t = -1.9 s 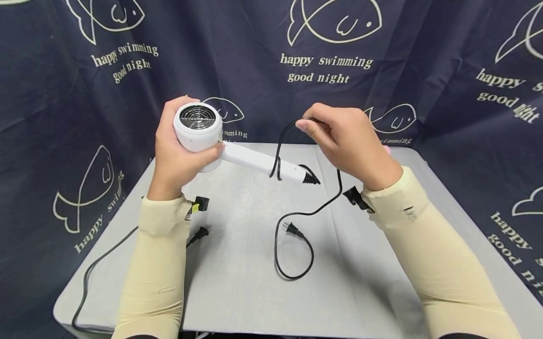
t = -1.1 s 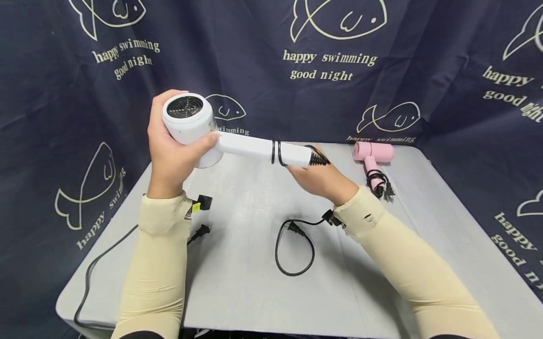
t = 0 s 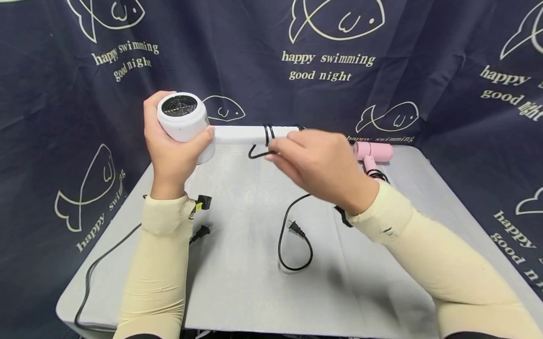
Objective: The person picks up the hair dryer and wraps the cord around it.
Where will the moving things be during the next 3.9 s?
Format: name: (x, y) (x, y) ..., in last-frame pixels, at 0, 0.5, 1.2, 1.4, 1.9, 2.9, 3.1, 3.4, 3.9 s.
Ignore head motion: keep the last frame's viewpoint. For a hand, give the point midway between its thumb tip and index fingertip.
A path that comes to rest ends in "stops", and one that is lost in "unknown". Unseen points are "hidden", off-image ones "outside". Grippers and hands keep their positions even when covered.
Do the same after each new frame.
white hair dryer with black cord: (219, 135) (230, 145) (229, 144) (224, 140) (219, 133) (232, 150) (233, 154) (233, 154) (227, 144)
left hand: (198, 111) (212, 116) (209, 114) (203, 109) (195, 108) (215, 121) (217, 123) (216, 123) (206, 113)
right hand: (276, 152) (293, 116) (285, 153) (277, 175) (270, 230) (303, 136) (307, 131) (302, 135) (286, 169)

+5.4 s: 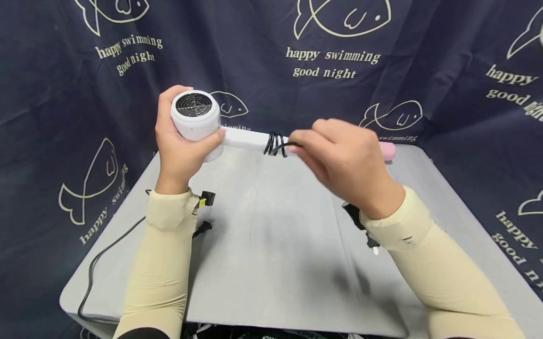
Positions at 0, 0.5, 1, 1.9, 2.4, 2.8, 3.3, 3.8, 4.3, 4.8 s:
white hair dryer with black cord: (229, 137) (243, 152) (244, 150) (219, 125) (226, 127) (232, 135) (248, 152) (251, 157) (241, 144) (228, 127)
left hand: (211, 109) (227, 121) (228, 119) (195, 99) (202, 102) (212, 108) (232, 121) (237, 124) (224, 112) (204, 99)
right hand: (296, 144) (307, 134) (304, 145) (281, 185) (290, 187) (305, 171) (331, 145) (322, 139) (305, 152) (285, 185)

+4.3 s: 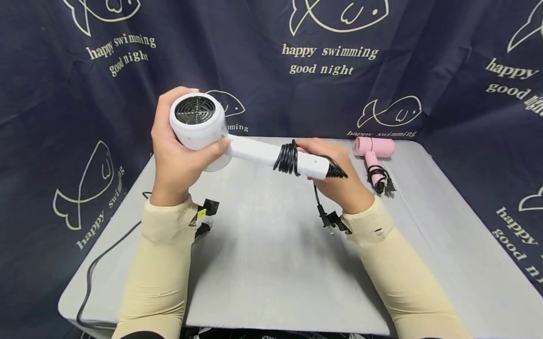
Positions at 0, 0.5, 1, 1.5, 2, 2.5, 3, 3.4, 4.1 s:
white hair dryer with black cord: (236, 146) (223, 129) (210, 127) (225, 142) (231, 150) (225, 137) (236, 142) (241, 157) (317, 146)
left hand: (216, 114) (195, 102) (180, 100) (207, 111) (213, 117) (203, 107) (214, 112) (229, 126) (244, 129)
right hand: (302, 152) (283, 186) (290, 207) (296, 140) (293, 130) (285, 158) (292, 170) (282, 178) (330, 164)

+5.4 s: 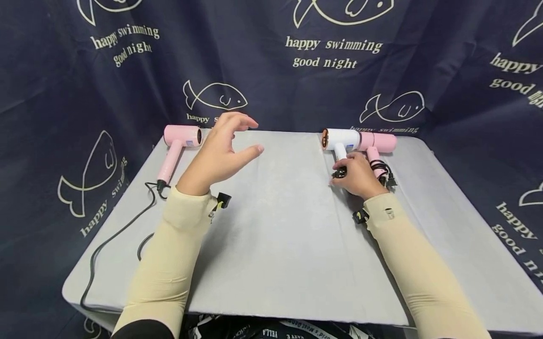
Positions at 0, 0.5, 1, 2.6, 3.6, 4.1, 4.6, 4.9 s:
white hair dryer with black cord: (340, 149) (351, 142) stops
pink hair dryer with long handle and black cord: (176, 149) (176, 149) (183, 144) (268, 135) (251, 137) (235, 120) (233, 108) (225, 113)
right hand: (339, 175) (334, 172) (332, 173) (324, 157) (365, 142) (308, 112) (288, 154) (308, 151)

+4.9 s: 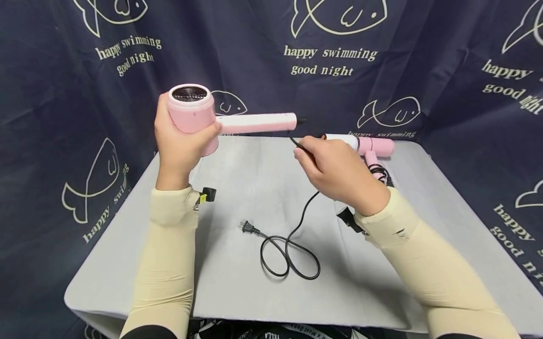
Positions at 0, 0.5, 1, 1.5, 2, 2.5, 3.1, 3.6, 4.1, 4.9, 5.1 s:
pink hair dryer with long handle and black cord: (227, 124) (237, 145) (235, 141) (235, 128) (227, 116) (236, 126) (249, 152) (241, 141) (217, 110) (252, 146) (257, 153)
left hand: (210, 107) (223, 123) (219, 121) (217, 113) (205, 102) (219, 110) (235, 131) (226, 122) (194, 103) (238, 125) (244, 131)
right hand: (306, 156) (311, 140) (309, 137) (305, 147) (289, 174) (312, 155) (326, 149) (308, 162) (288, 182) (333, 155) (344, 142)

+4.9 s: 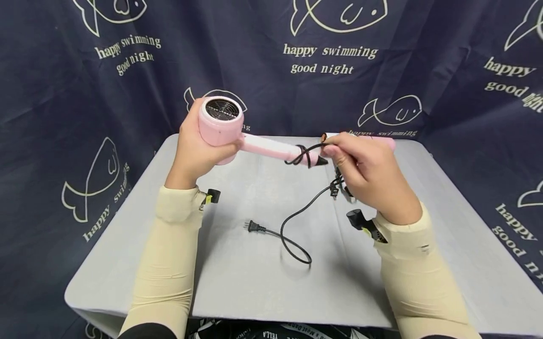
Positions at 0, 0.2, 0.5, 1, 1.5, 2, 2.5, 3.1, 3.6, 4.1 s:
pink hair dryer with long handle and black cord: (248, 143) (252, 150) (251, 157) (239, 138) (220, 111) (230, 116) (244, 132) (257, 153) (254, 157) (246, 137)
left hand: (234, 122) (240, 128) (238, 132) (222, 118) (198, 99) (209, 102) (231, 115) (247, 131) (241, 131) (228, 118)
right hand: (329, 151) (340, 139) (334, 139) (306, 160) (285, 177) (300, 176) (320, 149) (332, 139) (326, 144) (310, 158)

